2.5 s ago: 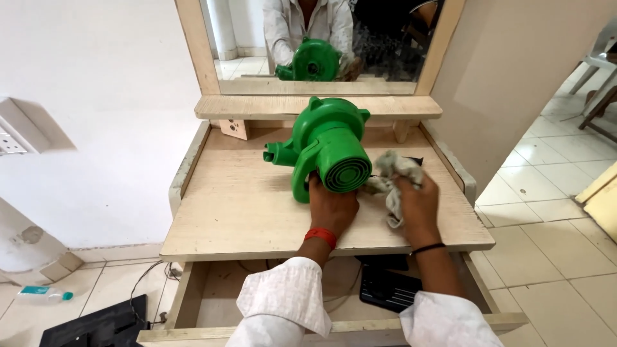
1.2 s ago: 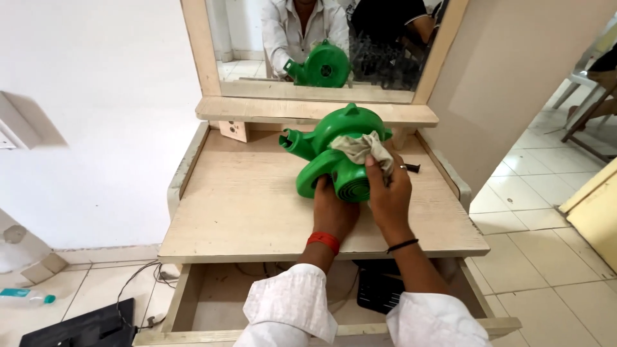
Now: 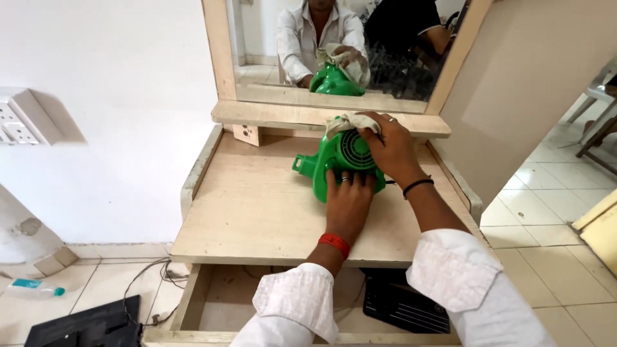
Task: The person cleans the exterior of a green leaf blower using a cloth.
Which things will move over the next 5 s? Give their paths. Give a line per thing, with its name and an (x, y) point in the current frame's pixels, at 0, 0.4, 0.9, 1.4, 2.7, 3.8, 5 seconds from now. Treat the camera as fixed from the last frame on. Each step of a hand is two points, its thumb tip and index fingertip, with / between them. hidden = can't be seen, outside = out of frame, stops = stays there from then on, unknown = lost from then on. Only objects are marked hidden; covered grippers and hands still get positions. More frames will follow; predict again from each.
off-white cleaning cloth: (353, 123) (354, 123) (365, 153) (408, 187) (344, 153) (384, 173) (365, 154)
left hand: (362, 187)/(366, 177) (365, 186)/(364, 188) (365, 184)/(365, 164) (362, 186)/(368, 175) (360, 185)/(356, 162) (367, 193)/(364, 179) (371, 183)/(371, 168)
right hand: (360, 126)/(358, 114) (363, 129)/(358, 114) (377, 184)/(351, 157) (421, 187)/(417, 173) (334, 173)/(323, 157) (383, 180)/(391, 157) (380, 139)/(374, 132)

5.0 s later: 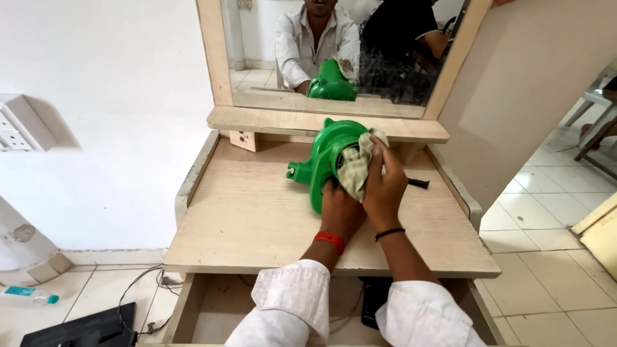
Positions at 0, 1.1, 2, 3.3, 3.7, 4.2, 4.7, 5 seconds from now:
off-white cleaning cloth: (361, 164) (347, 139) (363, 146) (362, 145) (362, 141) (364, 135) (353, 142) (356, 153)
left hand: (367, 192)/(367, 177) (366, 189)/(362, 169) (365, 192)/(364, 182) (363, 197)/(363, 200) (363, 199)/(365, 200) (364, 199)/(366, 197) (359, 196)/(357, 201) (366, 195)/(360, 182)
right hand: (376, 150)/(370, 141) (322, 161)/(326, 150) (353, 159)/(350, 140) (361, 139)/(362, 124) (359, 132)/(360, 124) (361, 125)/(364, 118) (353, 138)/(354, 124) (349, 162)/(346, 143)

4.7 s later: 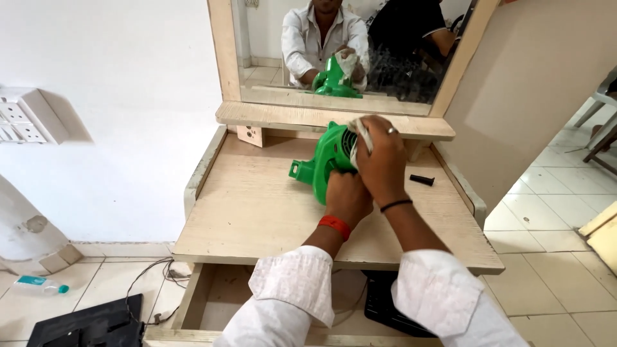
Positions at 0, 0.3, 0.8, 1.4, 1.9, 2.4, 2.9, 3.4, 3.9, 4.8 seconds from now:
green leaf blower: (337, 159) (341, 154) (341, 152) (343, 154) (335, 153) (342, 153) (347, 151) (341, 161) (349, 151) (347, 143)
off-white cleaning cloth: (361, 138) (363, 148) (362, 155) (370, 156) (357, 121) (366, 169) (396, 171) (345, 127) (366, 150) (368, 157)
left hand: (365, 193)/(363, 198) (372, 192)/(367, 178) (369, 192)/(369, 173) (369, 189)/(364, 173) (375, 192)/(364, 187) (370, 190)/(370, 172) (368, 193)/(365, 181) (372, 192)/(366, 181) (372, 192)/(371, 175) (326, 164)/(356, 151)
right hand: (360, 134)/(362, 120) (356, 157)/(354, 139) (354, 178)/(346, 157) (364, 157)/(374, 135) (351, 137)/(342, 116) (355, 180)/(375, 150) (385, 170)/(396, 165) (336, 121)/(341, 100) (357, 154)/(365, 140) (347, 165)/(363, 145)

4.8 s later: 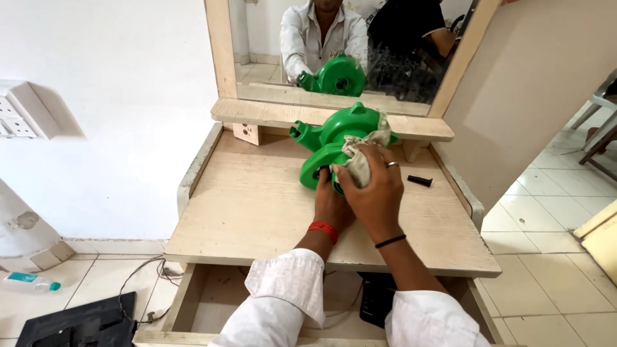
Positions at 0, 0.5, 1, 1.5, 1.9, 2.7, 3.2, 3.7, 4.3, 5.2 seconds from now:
green leaf blower: (343, 143) (342, 141) (344, 146) (344, 147) (348, 152) (337, 145) (342, 142) (344, 148) (339, 154) (344, 167)
off-white cleaning cloth: (362, 157) (352, 141) (366, 150) (370, 158) (377, 167) (355, 142) (349, 140) (373, 154) (376, 190) (352, 156)
left hand: (322, 163)/(351, 151) (365, 195)/(363, 164) (368, 192)/(367, 169) (376, 208)/(366, 176) (363, 196)/(363, 179) (369, 205)/(359, 182) (369, 203)/(362, 169) (362, 189)/(361, 169) (366, 193)/(364, 173) (371, 208)/(369, 184)
right hand: (342, 164)/(358, 145) (328, 157)/(343, 136) (348, 153)/(364, 140) (355, 161)/(369, 145) (363, 162)/(379, 148) (329, 147)/(360, 130) (324, 147)/(353, 124) (353, 155)/(369, 140) (369, 183)/(377, 165) (344, 163)/(342, 150)

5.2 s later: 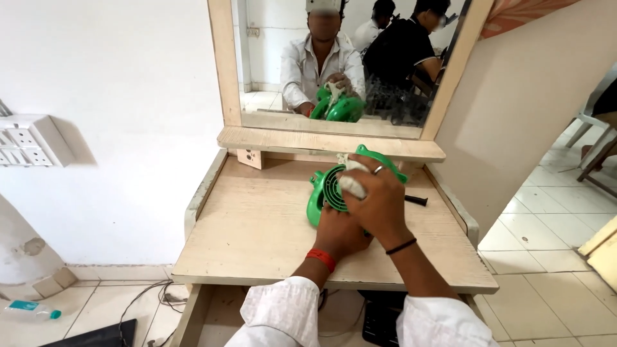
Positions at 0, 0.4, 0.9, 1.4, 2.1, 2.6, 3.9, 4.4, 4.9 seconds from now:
green leaf blower: (345, 188) (348, 193) (361, 183) (352, 186) (350, 184) (342, 183) (348, 185) stops
off-white cleaning cloth: (352, 177) (341, 161) (338, 173) (381, 148) (393, 172) (385, 189) (385, 181) (363, 170) (382, 195)
left hand: (373, 227)/(370, 204) (371, 227)/(365, 218) (366, 221)/(360, 193) (373, 228)/(362, 217) (371, 227)/(364, 213) (367, 220)/(361, 204) (379, 225)/(367, 211) (384, 218)/(365, 205) (377, 220)/(371, 198)
right hand: (344, 184)/(342, 171) (339, 169)/(335, 152) (327, 195)/(319, 180) (378, 149)/(379, 134) (390, 205)/(382, 176) (380, 220)/(372, 194) (383, 180)/(388, 160) (352, 155)/(355, 162) (383, 188)/(383, 186)

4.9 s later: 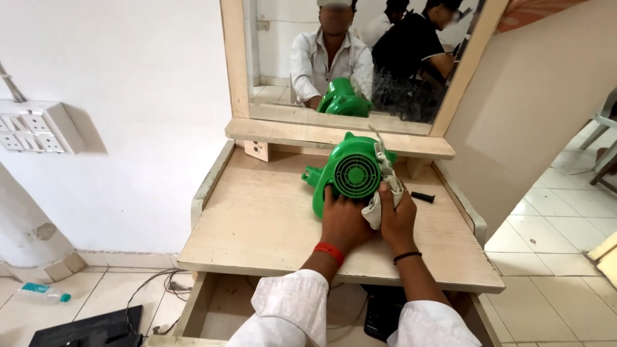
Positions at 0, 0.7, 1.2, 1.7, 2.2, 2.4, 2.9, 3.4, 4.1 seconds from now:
off-white cleaning cloth: (384, 191) (395, 187) (391, 201) (429, 191) (348, 162) (355, 162) (362, 171) (352, 164) (349, 182)
left hand: (378, 215)/(372, 193) (377, 223)/(371, 205) (379, 222)/(372, 203) (384, 218)/(373, 201) (378, 212)/(367, 205) (378, 216)/(369, 207) (371, 210)/(373, 190) (382, 213)/(369, 207) (369, 207)/(368, 183)
right hand: (384, 184)/(384, 182) (397, 179)/(404, 161) (395, 187)/(394, 177) (442, 181)/(452, 173) (339, 146)/(351, 148) (349, 144)/(360, 152) (356, 206)/(352, 181) (360, 143)/(358, 128) (360, 205)/(350, 181)

